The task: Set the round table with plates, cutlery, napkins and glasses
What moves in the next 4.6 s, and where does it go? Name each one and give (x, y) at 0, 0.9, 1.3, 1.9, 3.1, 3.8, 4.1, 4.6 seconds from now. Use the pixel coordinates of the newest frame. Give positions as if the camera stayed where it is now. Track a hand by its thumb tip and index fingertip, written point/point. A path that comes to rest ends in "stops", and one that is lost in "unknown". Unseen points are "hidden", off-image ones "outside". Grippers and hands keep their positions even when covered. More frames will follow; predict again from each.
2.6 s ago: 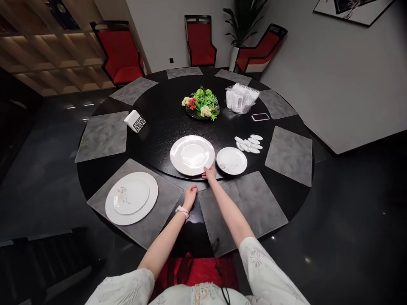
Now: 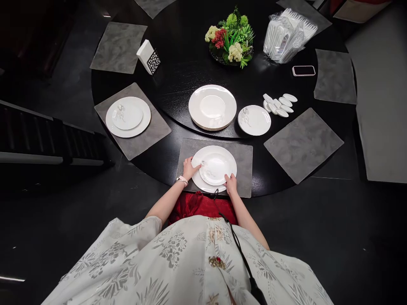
large white dinner plate: (212, 107) (212, 107) (212, 107) (212, 107) (278, 120) (311, 144) (308, 148) (308, 149)
small white floral plate: (254, 119) (254, 119) (254, 119) (254, 119) hidden (328, 141) (315, 146) (309, 147)
round black lazy Susan: (224, 68) (224, 68) (224, 68) (220, 74) (257, 67) stops
left hand: (200, 166)/(194, 158) (199, 171)/(192, 164) (222, 155)/(220, 144) (248, 141)/(245, 138) (289, 136)/(287, 137) (304, 154)/(297, 154) (298, 155)/(295, 157) (304, 156)/(292, 161)
right hand: (225, 174)/(226, 174) (230, 168)/(236, 167) (248, 165)/(248, 167) (309, 150)/(305, 153) unknown

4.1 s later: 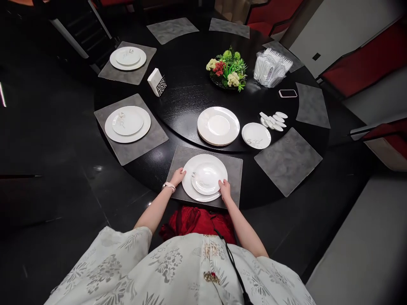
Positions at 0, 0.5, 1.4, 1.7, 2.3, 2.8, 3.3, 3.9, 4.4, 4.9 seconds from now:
large white dinner plate: (218, 125) (218, 125) (218, 125) (218, 125) (218, 125) (247, 137) (278, 168) (288, 163) (294, 164) (294, 164)
small white floral plate: (256, 136) (256, 136) (256, 136) (256, 136) (256, 136) (300, 112) (329, 126) (302, 161) (299, 161) (296, 161)
round black lazy Susan: (220, 89) (220, 89) (220, 89) (226, 91) (235, 94) (242, 90) stops
left hand: (189, 171)/(187, 173) (192, 177)/(184, 176) (203, 169)/(199, 163) (228, 153)/(224, 151) unknown
right hand: (218, 180)/(218, 182) (220, 183)/(226, 182) (241, 160)/(239, 163) unknown

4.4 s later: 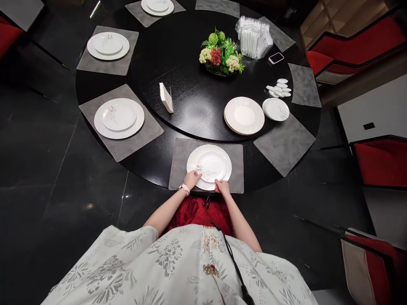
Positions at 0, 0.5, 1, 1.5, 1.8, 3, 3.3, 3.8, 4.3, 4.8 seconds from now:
large white dinner plate: (244, 115) (244, 115) (244, 115) (244, 115) (244, 115) (257, 115) (268, 114) (291, 130) (285, 149) (282, 151)
small white floral plate: (276, 108) (276, 108) (276, 108) (276, 108) (276, 108) (276, 108) (276, 108) (276, 108) (276, 108) (284, 91)
round black lazy Susan: (213, 73) (213, 73) (213, 73) (213, 73) (213, 73) (237, 81) (250, 76) stops
left hand: (200, 175)/(196, 176) (195, 169)/(187, 163) (195, 167)/(188, 163) (194, 170)/(187, 166) (194, 169)/(186, 165) (259, 139)/(253, 132) (267, 137)/(264, 130) (285, 139)/(280, 139) (287, 161)/(285, 165) (284, 162)/(285, 166)
right hand: (217, 179)/(218, 183) (223, 171)/(230, 174) (222, 171)/(229, 175) (221, 171)/(229, 173) (221, 173)/(227, 173) (267, 126)/(266, 129) (285, 121)/(284, 120) (318, 120)/(311, 121) (297, 135)/(297, 136) (294, 97)/(292, 98)

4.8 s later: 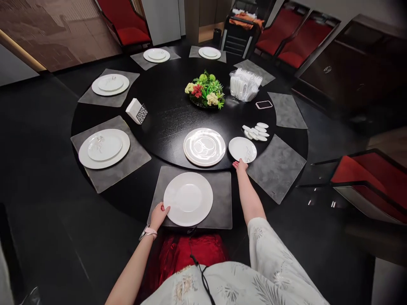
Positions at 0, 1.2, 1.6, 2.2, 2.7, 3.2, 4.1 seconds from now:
small white floral plate: (242, 149) (193, 197) (189, 193) (190, 194) (188, 195) stops
large white dinner plate: (205, 147) (205, 147) (205, 147) (205, 147) (205, 147) (205, 147) (244, 141)
round black lazy Susan: (200, 108) (200, 108) (200, 108) (200, 108) (200, 108) (208, 111) (238, 110)
left hand: (169, 206)/(164, 209) (172, 198)/(168, 194) (173, 198)/(166, 189) (173, 200)/(166, 195) (173, 196)/(165, 190) (204, 164)/(199, 166) (263, 156)/(263, 156)
right hand: (241, 159)/(241, 159) (200, 203)/(202, 199) unknown

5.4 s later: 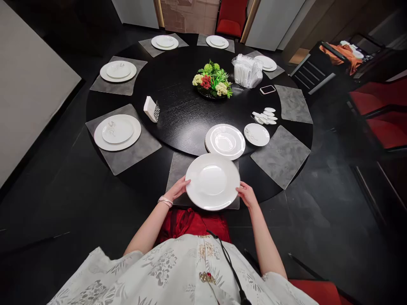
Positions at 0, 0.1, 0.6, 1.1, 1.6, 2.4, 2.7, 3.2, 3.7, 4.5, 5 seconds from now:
large white dinner plate: (212, 181) (207, 186) (198, 182) (199, 181) (202, 184) stops
small white floral plate: (256, 134) (256, 134) (257, 133) (256, 144) (203, 183) (202, 178) (203, 182) stops
large white dinner plate: (225, 141) (225, 141) (225, 141) (225, 141) (225, 141) (225, 141) (225, 141) (225, 141) (225, 141) (225, 141) (248, 142)
round black lazy Susan: (207, 97) (207, 97) (207, 97) (207, 97) (207, 97) (207, 97) (207, 97) (207, 97) (207, 97) (217, 103) (218, 104)
left hand: (191, 182)/(193, 176) (190, 188)/(190, 181) (186, 186)/(183, 183) (185, 186)/(180, 187) (188, 184)/(180, 179) (189, 182)/(180, 178) (189, 184)/(182, 178) (188, 182)/(182, 178) (186, 181)/(180, 176) (222, 159)/(216, 151) (243, 157)/(237, 149)
right hand: (236, 190)/(235, 183) (230, 190)/(229, 185) (257, 143)/(254, 144) (256, 157)/(259, 152) (206, 192)/(208, 188) (216, 186)/(221, 184) (215, 192)/(222, 193) (215, 190)/(221, 191) (216, 188)/(223, 190) (256, 160)/(257, 164) (269, 146)/(272, 146)

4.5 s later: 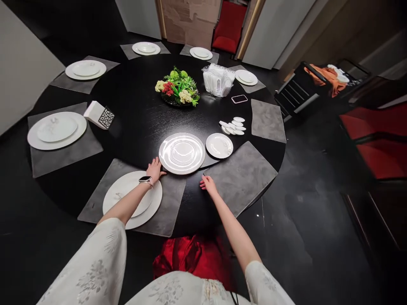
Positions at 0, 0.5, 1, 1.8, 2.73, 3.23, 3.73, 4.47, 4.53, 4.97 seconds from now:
large white dinner plate: (182, 152) (207, 154) (245, 178) (246, 174) stops
small white floral plate: (219, 145) (219, 145) (219, 145) (256, 127) (249, 172) (245, 173) (242, 175) (245, 177) stops
large white dinner plate: hidden (213, 145) (213, 145) (213, 145) (213, 145) (213, 145) (213, 145) (222, 147) (226, 148) (270, 136)
small white floral plate: hidden hidden hidden (248, 125) (248, 125) (248, 125) (248, 125) (254, 122) (260, 123) (309, 103)
round black lazy Susan: (170, 108) (175, 110) (183, 109) stops
left hand: (168, 170)/(164, 160) (194, 170)/(188, 161) (236, 183)/(231, 180) (242, 183)/(235, 184) (241, 183)/(232, 183) (239, 183)/(231, 183) (238, 186)/(229, 187) (236, 159)/(234, 160) (242, 159)/(239, 160) (278, 140)/(272, 142)
right hand: (202, 176)/(204, 180) (225, 161)/(228, 162) (264, 163)/(262, 163) (267, 129)/(263, 129) (261, 171)/(259, 171) (257, 169)/(259, 165) (255, 171)/(256, 166) (251, 129)/(252, 129) (256, 129)/(257, 129) (299, 99)/(295, 102)

